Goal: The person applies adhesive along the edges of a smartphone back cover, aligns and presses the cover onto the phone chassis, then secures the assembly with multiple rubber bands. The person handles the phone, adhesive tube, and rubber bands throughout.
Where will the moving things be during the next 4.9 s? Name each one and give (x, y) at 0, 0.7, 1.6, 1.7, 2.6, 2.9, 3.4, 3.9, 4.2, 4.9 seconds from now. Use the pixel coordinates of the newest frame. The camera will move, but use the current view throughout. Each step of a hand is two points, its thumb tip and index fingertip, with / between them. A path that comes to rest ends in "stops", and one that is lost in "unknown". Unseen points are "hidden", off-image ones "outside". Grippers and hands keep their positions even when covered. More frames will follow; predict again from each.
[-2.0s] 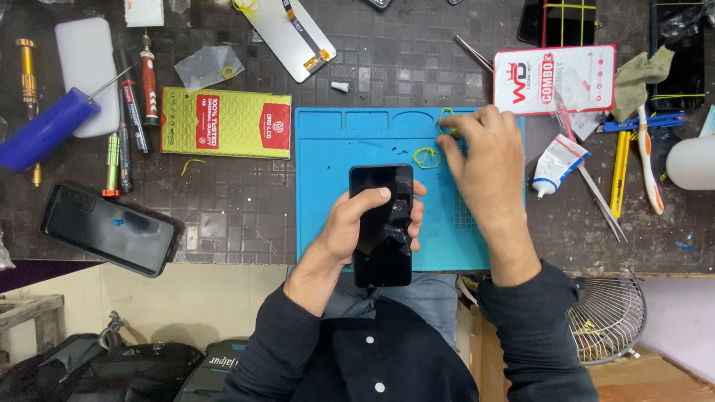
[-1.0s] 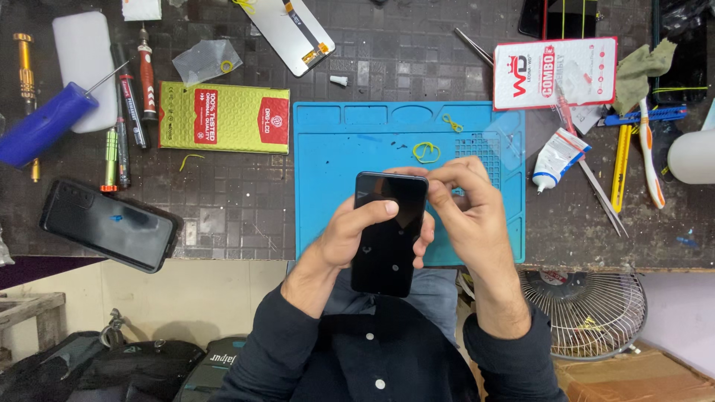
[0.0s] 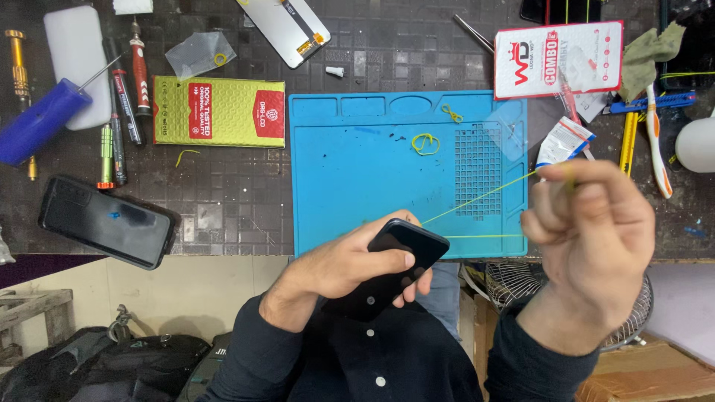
black smartphone: (385, 268) (386, 269) (412, 269) (407, 277) (415, 236) (376, 240) (379, 245) (379, 247) (370, 227) (400, 266)
yellow rubber band: (480, 214) (444, 244) (420, 267) (449, 275) (402, 219) (390, 205) (398, 208) (400, 205) (355, 179) (379, 316)
left hand: (410, 255)/(424, 249) (403, 272)/(424, 229) (422, 280)/(444, 239) (415, 290)/(454, 246) (416, 253)/(418, 238) (399, 210)/(418, 197) (369, 196)/(426, 216) (365, 189)/(419, 194) (348, 180)/(399, 166) (390, 211)/(434, 236)
right hand: (593, 188)/(553, 174) (509, 197)/(501, 184) (462, 303)/(452, 274) (549, 304)/(503, 266) (423, 260)/(408, 230) (438, 215)/(434, 186) (434, 219)/(433, 188) (437, 218)/(436, 190) (390, 263)/(406, 224) (422, 223)/(409, 208)

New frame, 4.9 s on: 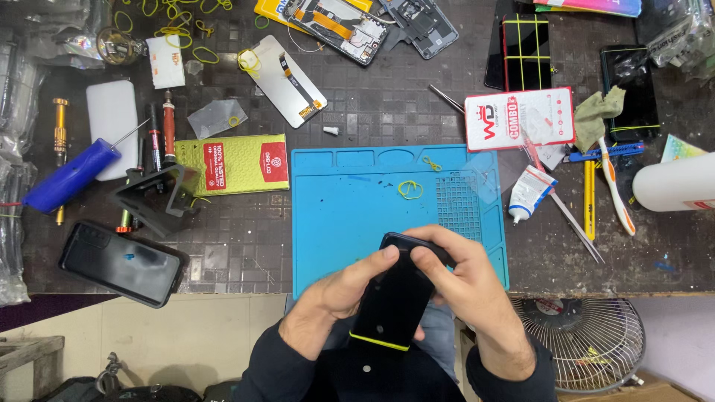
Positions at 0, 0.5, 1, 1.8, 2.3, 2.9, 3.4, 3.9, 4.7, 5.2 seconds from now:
black smartphone: (397, 293) (388, 269) (381, 258) (376, 260) (387, 253) (357, 233) (385, 276) (402, 280) (387, 292) (394, 282)
yellow rubber band: (379, 341) (381, 316) (377, 301) (370, 307) (376, 298) (358, 283) (371, 320) (385, 327) (357, 326) (377, 319)
yellow rubber band: (410, 189) (410, 189) (409, 188) (445, 207) hidden hidden (423, 227) hidden hidden (425, 251)
left hand: (386, 242)/(427, 265) (359, 207)/(424, 239) (344, 204)/(418, 216) (336, 201)/(407, 227) (361, 190)/(421, 214) (313, 174)/(387, 185) (355, 215)/(428, 224) (375, 224)/(431, 228) (397, 236)/(420, 261) (384, 252)/(426, 227)
right hand: (414, 252)/(403, 239) (429, 202)/(419, 192) (419, 200)/(425, 194) (497, 188)/(499, 201) (466, 195)/(445, 163) (468, 199)/(457, 200) (428, 245)/(422, 220) (424, 248)/(414, 226) (451, 274)/(418, 260) (515, 225)/(505, 237)

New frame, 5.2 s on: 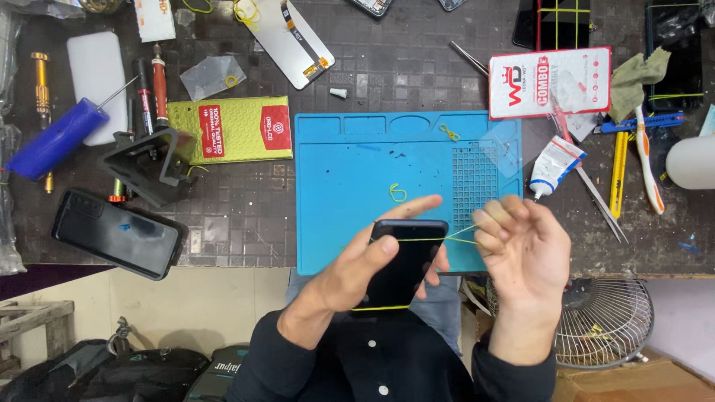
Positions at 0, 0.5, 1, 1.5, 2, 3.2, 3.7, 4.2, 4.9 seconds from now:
black smartphone: (399, 268) (414, 268) (401, 280) (409, 273) (384, 255) (387, 276) (373, 250) (309, 217) (388, 224)
yellow rubber band: (380, 308) (372, 318) (365, 327) (360, 320) (355, 314) (358, 327) (352, 298) (326, 270) (380, 275)
yellow rubber band: (436, 238) (423, 262) (417, 258) (414, 270) (401, 234) (414, 243) (390, 209) (296, 173) (394, 175)
yellow rubber band: (398, 193) (398, 193) (398, 193) (398, 193) (398, 193) (398, 193) (398, 193) (386, 196) (432, 222)
left hand: (389, 237)/(437, 207) (427, 280)/(414, 253) (423, 273)/(427, 257) (408, 294)/(401, 240) (417, 245)/(396, 234) (378, 231)/(428, 260) (335, 211)/(403, 233) (264, 199)/(337, 191) (351, 191)/(421, 219)
right hand: (536, 205)/(524, 219) (436, 291)/(434, 278) (441, 272)/(444, 271) (456, 238)/(430, 240) (440, 255)/(430, 220) (442, 251)/(438, 223) (459, 188)/(432, 185) (391, 207)/(396, 197) (437, 211)/(435, 213)

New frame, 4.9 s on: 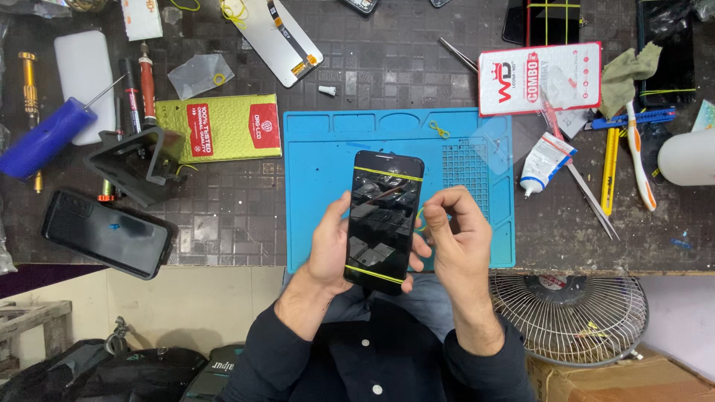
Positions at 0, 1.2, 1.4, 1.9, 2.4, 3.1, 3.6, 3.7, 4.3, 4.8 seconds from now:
black smartphone: (382, 222) (399, 237) (391, 239) (421, 271) (403, 263) (420, 270) (405, 256) (403, 253) (399, 255) (398, 257)
yellow rubber band: (373, 274) (378, 294) (397, 285) hidden hidden hidden (382, 313) (381, 312) (375, 316) (376, 318)
yellow rubber band: (388, 173) (412, 193) (395, 216) (458, 253) (417, 239) (444, 252) (425, 209) (419, 205) (415, 205) (411, 208)
yellow rubber band: (423, 220) (431, 260) (440, 246) (407, 277) (419, 288) (403, 277) (403, 260) (401, 258) (397, 262) (394, 268)
left hand: (345, 189)/(415, 217) (362, 215)/(428, 232) (404, 265)/(433, 232) (406, 296)/(415, 260) (408, 292)/(434, 271) (400, 316)/(392, 257) (379, 261)/(432, 233) (371, 250)/(431, 238) (351, 246)/(396, 239) (349, 249)/(396, 244)
right hand: (430, 209)/(429, 211) (501, 289)/(481, 278) (543, 209)/(513, 219) (415, 314)/(415, 299) (516, 300)/(487, 279) (393, 330)/(389, 288) (462, 266)/(457, 260) (469, 266)/(461, 263) (450, 278)/(443, 279) (446, 277)/(438, 280)

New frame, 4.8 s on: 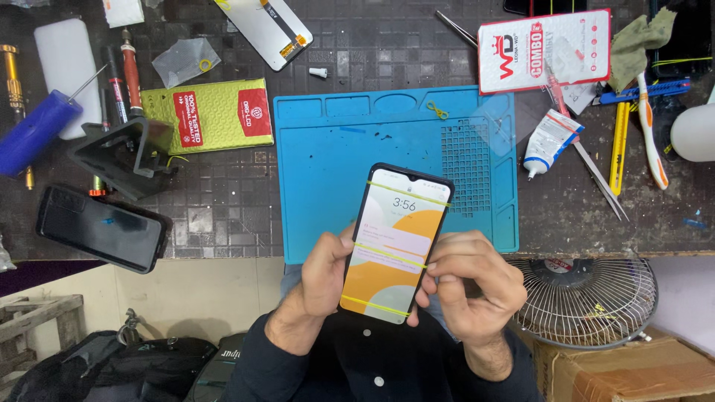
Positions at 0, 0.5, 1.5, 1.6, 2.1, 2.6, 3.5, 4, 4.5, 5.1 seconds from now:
black smartphone: (397, 243) (377, 220) (355, 224) (366, 227) (370, 224) (380, 228) (370, 253) (382, 259) (386, 253) (407, 281)
yellow rubber band: (374, 306) (365, 282) (362, 274) (368, 279) (375, 277) (377, 277) (364, 303) (352, 300) (360, 303) hidden
yellow rubber band: (409, 193) (380, 169) (352, 181) (363, 183) (365, 178) (380, 186) (370, 219) (414, 228) (403, 212) (431, 274)
yellow rubber band: (390, 256) (372, 235) (358, 235) (367, 239) (371, 236) (379, 240) (365, 269) (378, 270) (378, 264) hidden
yellow rubber band: (437, 111) (437, 111) (402, 168) (401, 188) (410, 205) (424, 193) (420, 215) hidden hidden (397, 290)
left hand: (346, 236)/(395, 230) (330, 223)/(389, 209) (307, 183)/(386, 183) (317, 185)/(397, 190) (317, 183)/(406, 193) (330, 191)/(411, 199) (325, 200)/(409, 230) (368, 217)/(408, 254) (352, 208)/(414, 237) (402, 316)/(403, 256)
right hand: (445, 264)/(437, 267) (412, 277)/(420, 237) (418, 172)/(418, 166) (410, 195)/(409, 191) (418, 198)/(414, 200) (422, 203)/(424, 188) (444, 195)/(438, 208) (416, 286)/(372, 230) (433, 278)/(424, 269) (475, 257)/(454, 251)

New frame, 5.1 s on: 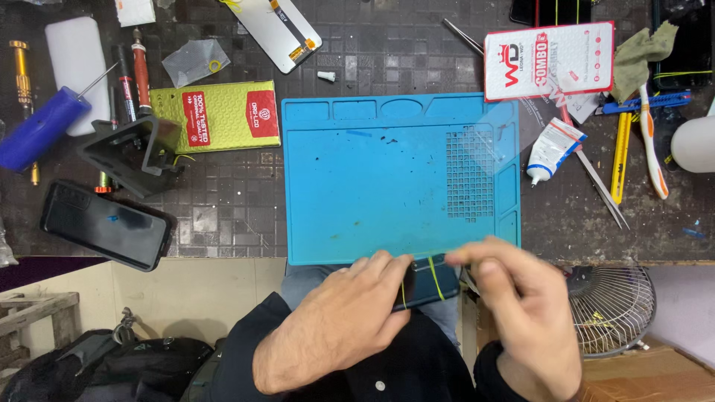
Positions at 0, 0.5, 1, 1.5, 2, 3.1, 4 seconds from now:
black smartphone: (411, 285) (412, 270) (425, 303) (418, 267) (404, 255) (400, 253) (398, 242)
yellow rubber band: hidden hidden hidden hidden (385, 315) (387, 317) (394, 301)
yellow rubber band: (436, 278) (441, 256) (439, 301) (437, 255) (418, 205) (406, 202) (399, 188)
yellow rubber band: (403, 293) (394, 283) (426, 280) (419, 263) (412, 244) (400, 247) (397, 233)
left hand: (406, 319)/(407, 260) (413, 299)/(408, 277) (406, 327)/(443, 266) (408, 307)/(402, 246) (383, 230)/(439, 230) (352, 234)/(393, 231) (356, 216)/(419, 215)
right hand: (479, 262)/(459, 256) (404, 289)/(405, 278) (515, 201)/(489, 226) (368, 328)/(383, 270) (484, 266)/(476, 257) (462, 259)/(448, 255) (390, 318)/(437, 255)

